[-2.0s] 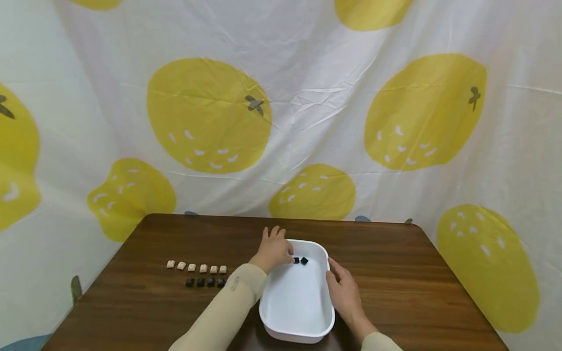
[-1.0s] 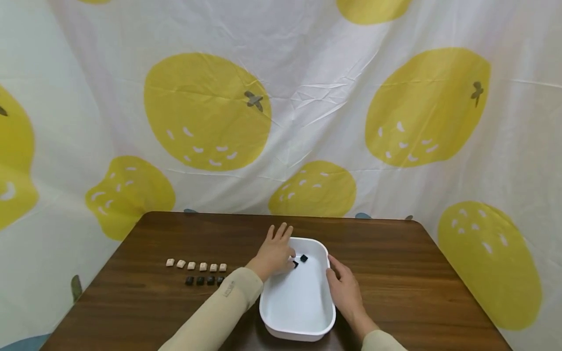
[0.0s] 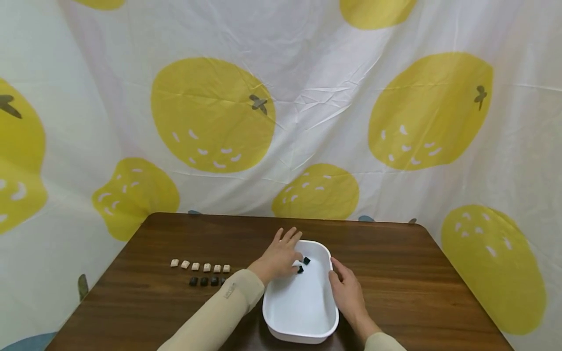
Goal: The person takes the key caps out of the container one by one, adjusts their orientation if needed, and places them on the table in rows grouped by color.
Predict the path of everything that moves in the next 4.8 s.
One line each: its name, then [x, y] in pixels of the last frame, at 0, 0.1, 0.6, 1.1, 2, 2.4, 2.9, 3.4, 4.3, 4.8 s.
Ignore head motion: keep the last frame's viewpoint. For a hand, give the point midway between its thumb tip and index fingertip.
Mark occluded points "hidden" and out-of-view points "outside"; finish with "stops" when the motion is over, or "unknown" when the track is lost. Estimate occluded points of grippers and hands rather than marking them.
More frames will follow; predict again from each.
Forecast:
black key cap: [300, 269] [300, 270] [299, 268] [299, 269] [293, 271] [293, 274] [290, 273] [288, 272] [298, 274] [298, 276]
left hand: [302, 261] [304, 260] [303, 261] [303, 262] [295, 270] [296, 263] [296, 265] [290, 266] [300, 269] [298, 269]

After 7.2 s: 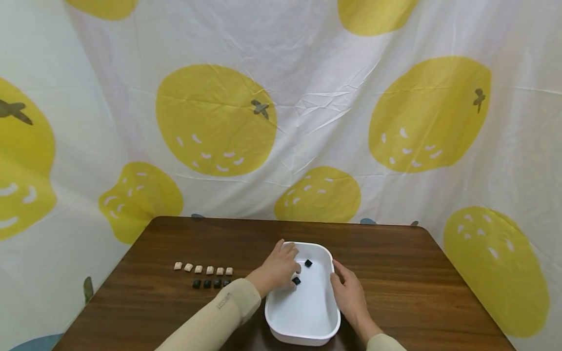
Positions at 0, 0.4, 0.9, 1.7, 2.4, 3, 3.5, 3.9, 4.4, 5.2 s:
black key cap: [296, 281] [297, 280] [286, 262] [184, 278] stops
black key cap: [308, 263] [308, 263] [308, 263] [308, 263] [308, 263] [308, 263] [307, 265] [305, 269] [300, 270] [298, 273]
left hand: [299, 275] [298, 275] [286, 259] [192, 274] [224, 252] [305, 255] [308, 263] [308, 263] [301, 267] [300, 266]

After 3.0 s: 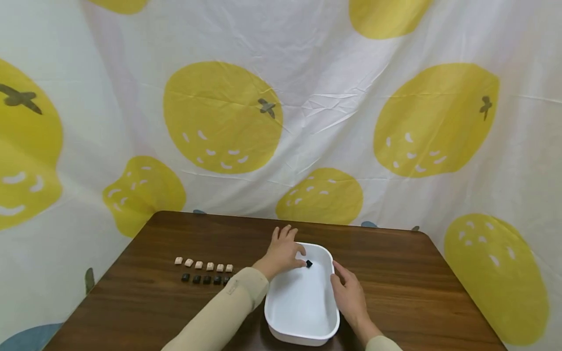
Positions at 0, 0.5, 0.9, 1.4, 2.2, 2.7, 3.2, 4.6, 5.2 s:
black key cap: [309, 263] [307, 266] [305, 269] [300, 270] [299, 273] [298, 273] [297, 274] [298, 278] [297, 278]
left hand: [306, 255] [309, 263] [308, 263] [302, 267] [301, 267] [299, 269] [300, 270] [301, 275] [298, 275]

